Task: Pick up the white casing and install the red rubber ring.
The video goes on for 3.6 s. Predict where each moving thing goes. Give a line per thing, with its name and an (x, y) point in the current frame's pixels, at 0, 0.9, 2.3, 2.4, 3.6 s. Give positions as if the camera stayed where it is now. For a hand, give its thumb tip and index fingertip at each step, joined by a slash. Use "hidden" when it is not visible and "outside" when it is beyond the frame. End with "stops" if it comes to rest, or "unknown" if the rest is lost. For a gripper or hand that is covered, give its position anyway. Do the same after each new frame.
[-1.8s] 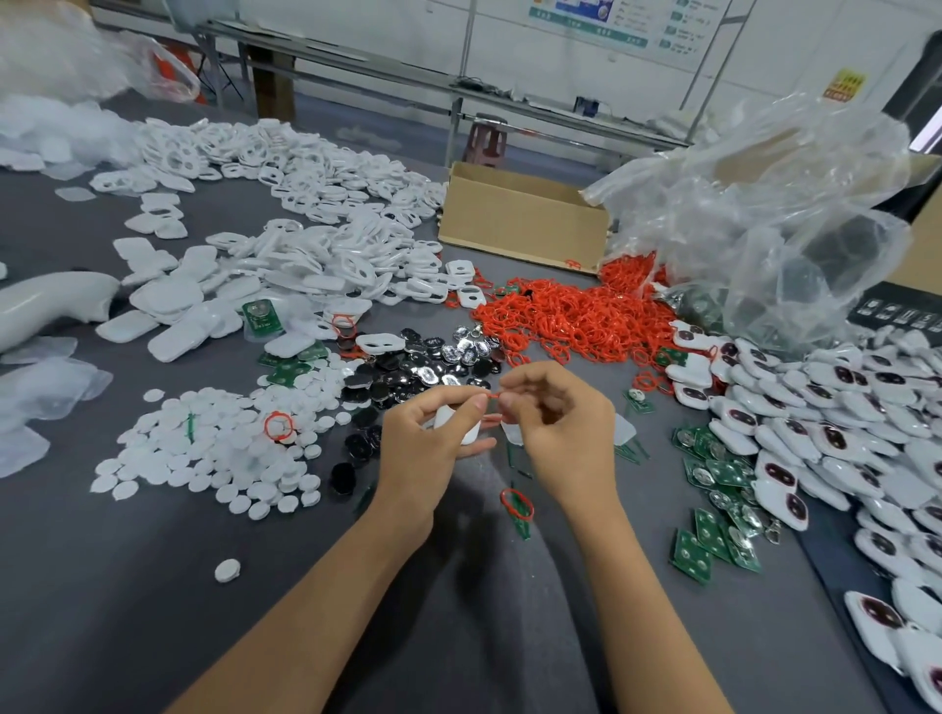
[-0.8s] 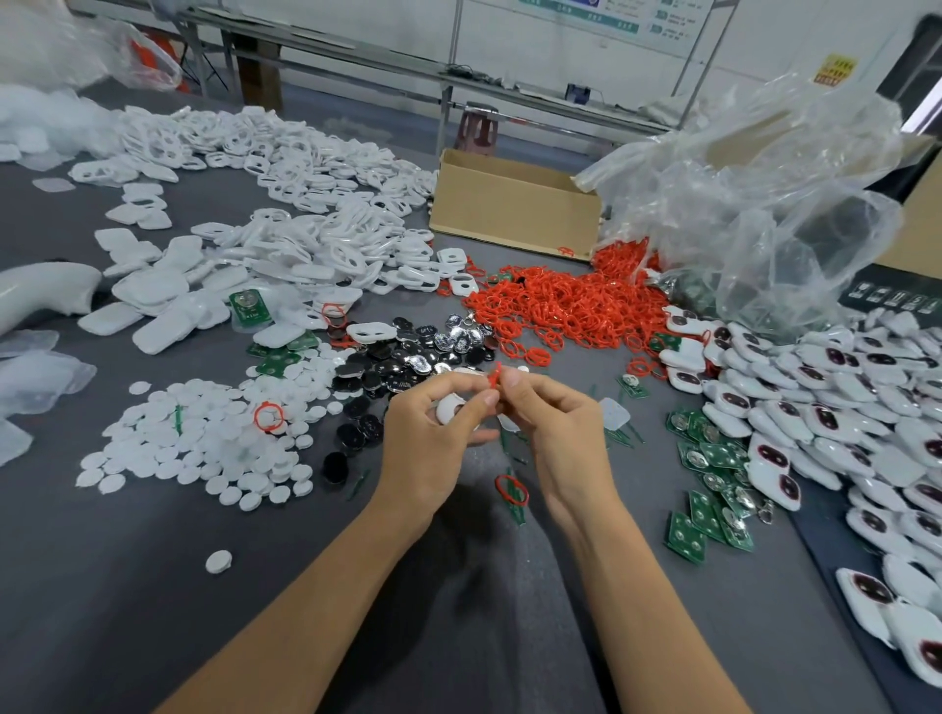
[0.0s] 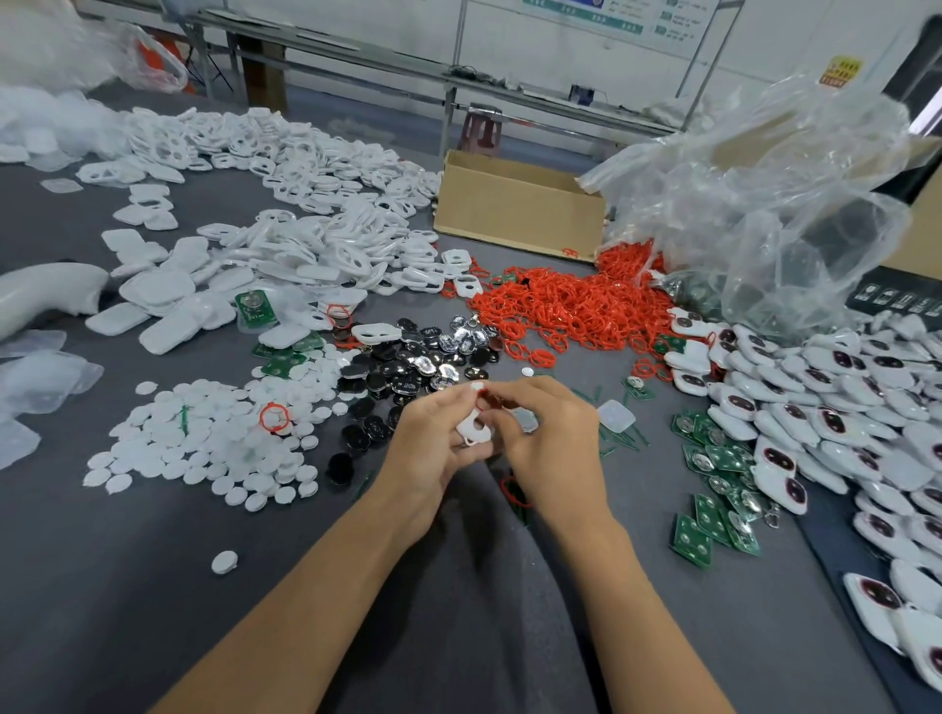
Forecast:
white front casing: (473, 418) (494, 414) (442, 392) (454, 396) (494, 408)
red rubber ring: hidden (505, 395) (450, 383) (459, 386) (496, 393)
black oval lens: hidden hidden (478, 365) (484, 389) (499, 393)
left hand: (479, 394)/(507, 388) (486, 389)/(515, 390) (436, 376)/(462, 372) (451, 380)/(480, 380) (491, 394)/(500, 386)
right hand: (494, 411)/(482, 386) (492, 411)/(506, 360) (484, 381)/(484, 356) (483, 405)/(487, 373) (501, 397)/(505, 365)

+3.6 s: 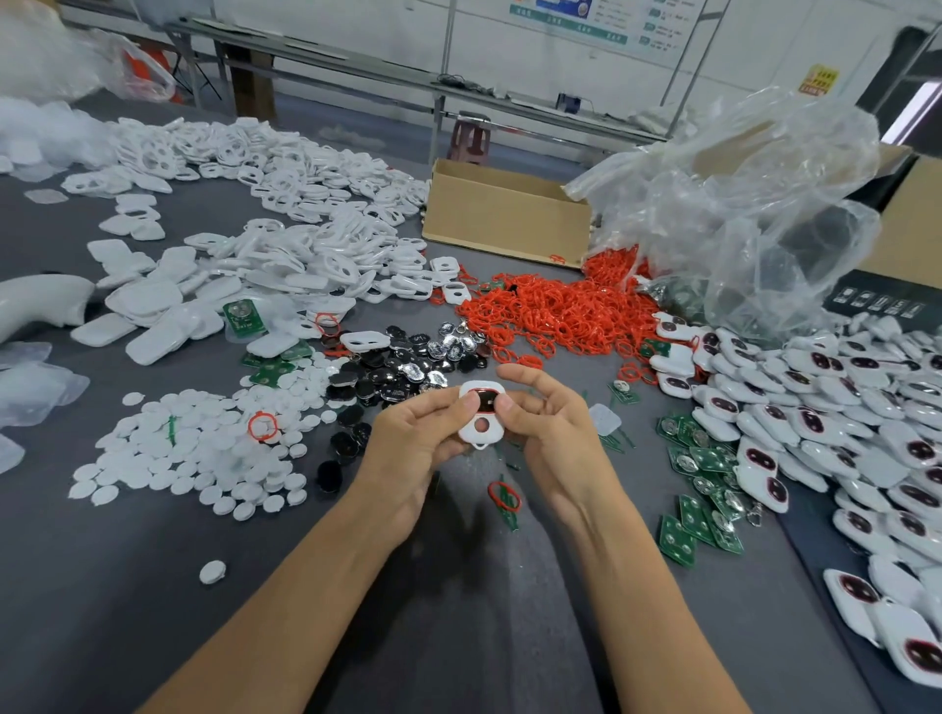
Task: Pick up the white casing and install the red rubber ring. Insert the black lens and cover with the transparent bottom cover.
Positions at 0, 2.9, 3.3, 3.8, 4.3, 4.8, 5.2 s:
white front casing: (481, 414) hidden hidden hidden (467, 429) stops
black oval lens: (486, 399) hidden hidden hidden (454, 425) stops
translucent square cover: (603, 420) (603, 420) (603, 420) (603, 420) (603, 420) (597, 418) (576, 391)
right hand: (488, 402)/(492, 371) (491, 433)/(470, 411) (483, 431)/(455, 391) (488, 420)/(489, 387) (477, 424)/(473, 414) (616, 422)/(618, 402) (580, 394)/(585, 382)

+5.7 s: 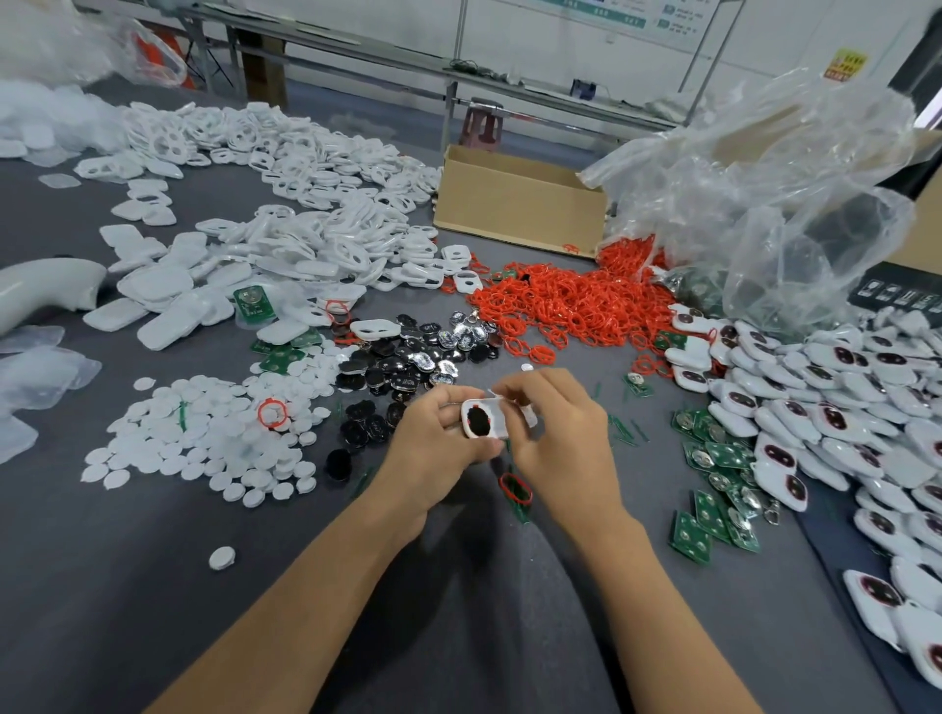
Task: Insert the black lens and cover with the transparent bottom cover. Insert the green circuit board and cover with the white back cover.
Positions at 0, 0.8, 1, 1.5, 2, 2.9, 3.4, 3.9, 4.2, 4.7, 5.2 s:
black oval lens: (478, 421) (475, 410) (476, 412) (475, 414) (476, 407) (470, 404) (472, 405) (474, 418) stops
translucent square cover: (496, 417) (484, 410) (487, 412) (492, 408) (487, 407) (479, 406) (481, 409) (487, 418) stops
green circuit board: hidden hidden hidden hidden hidden hidden hidden hidden hidden (616, 401) (580, 402)
left hand: (501, 448)/(490, 401) (498, 443)/(489, 393) (498, 444)/(488, 395) (500, 443)/(488, 397) (486, 421)/(488, 392) (476, 408)/(484, 389) (482, 411)/(487, 392) (499, 445)/(480, 395) stops
right hand: (508, 406)/(499, 393) (504, 413)/(512, 416) (511, 418)/(511, 420) (515, 400)/(510, 390) (508, 409)/(508, 400) (493, 407)/(490, 393) (506, 407)/(495, 397) (695, 452)/(669, 409) (699, 459)/(695, 450) (636, 388)/(611, 388) (586, 410)/(582, 400)

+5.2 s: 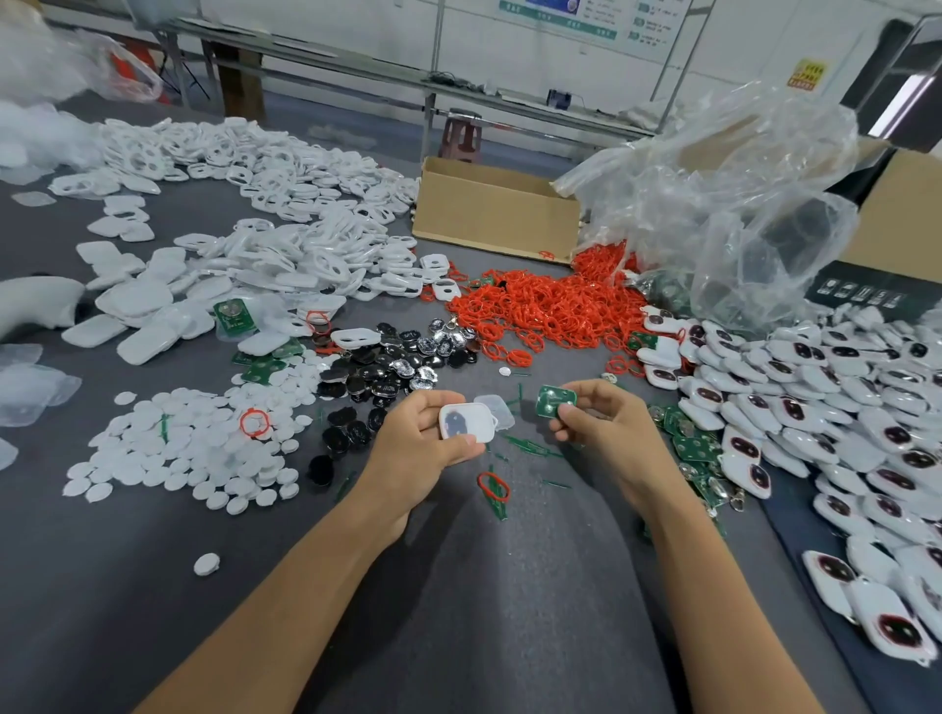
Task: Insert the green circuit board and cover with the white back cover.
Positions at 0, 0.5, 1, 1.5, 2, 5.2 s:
green circuit board: (555, 402) (481, 411) (476, 424) (477, 424) (476, 426) hidden
right hand: (561, 410)/(556, 400) (506, 419)/(492, 403) (497, 430)/(488, 419) (494, 431)/(493, 424) (491, 436)/(491, 427) (266, 280)/(258, 263)

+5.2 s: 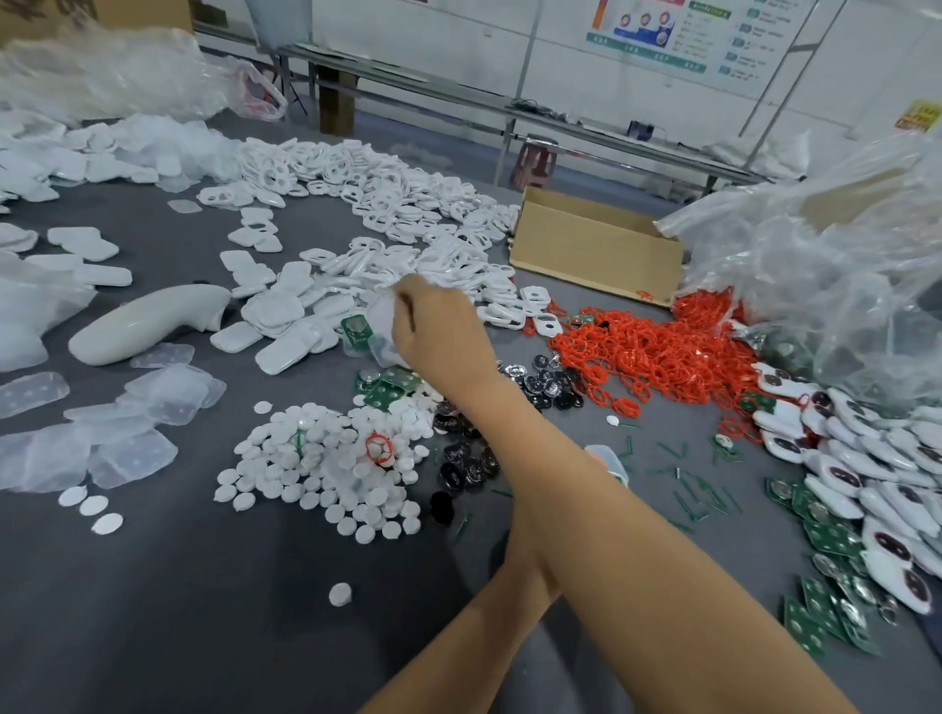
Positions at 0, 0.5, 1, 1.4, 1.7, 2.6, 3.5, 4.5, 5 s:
white back cover: hidden (592, 419) (647, 435) (668, 447) (687, 451) (664, 498) (682, 503) (612, 481) (615, 492)
right hand: (401, 307)/(394, 290) (589, 428)/(583, 398) (640, 441)/(633, 417) (651, 458)/(659, 398) (662, 447)/(662, 436) (608, 477)/(604, 459) (619, 464)/(621, 467) (608, 458)/(603, 444) (606, 477)/(597, 480)

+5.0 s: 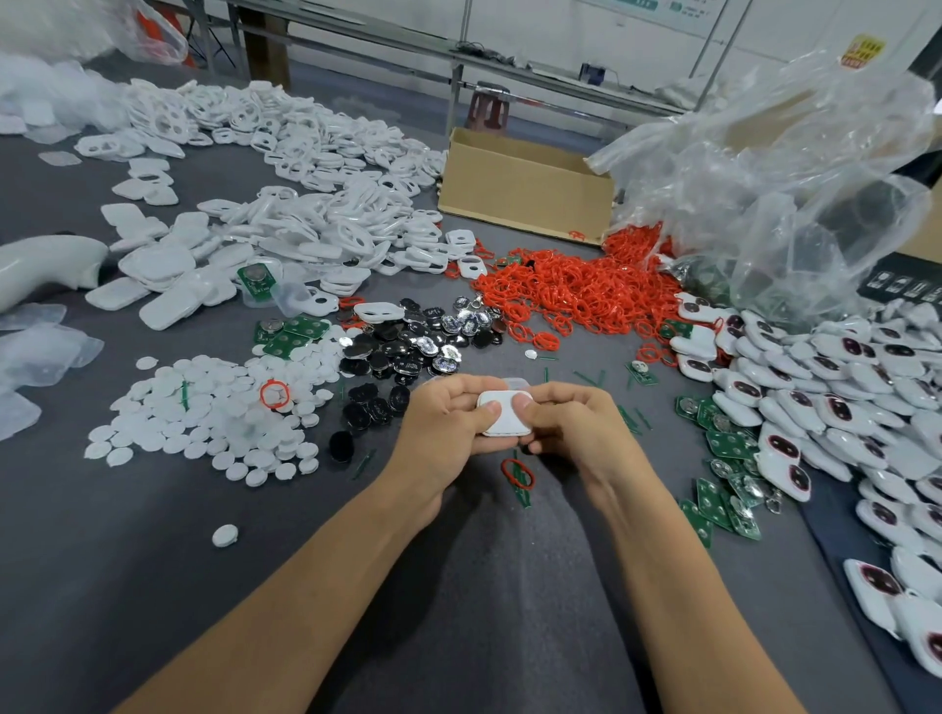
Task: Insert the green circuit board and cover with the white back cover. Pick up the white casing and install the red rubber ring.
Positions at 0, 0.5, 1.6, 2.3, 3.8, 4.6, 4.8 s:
white front casing: (505, 421) (501, 413) (499, 377) (499, 390) (504, 391) hidden hidden
white back cover: (505, 412) (503, 405) (499, 375) hidden hidden hidden hidden
left hand: (496, 407)/(510, 391) (497, 395)/(504, 380) (488, 386)/(495, 364) (493, 391)/(503, 352) (489, 384)/(507, 354) (479, 377)/(497, 359) (483, 392)/(500, 372)
right hand: (511, 404)/(504, 408) (511, 397)/(506, 396) (505, 384)/(506, 376) (498, 405)/(493, 387) (499, 409)/(484, 397) (681, 408)/(664, 374) (585, 365)/(546, 339)

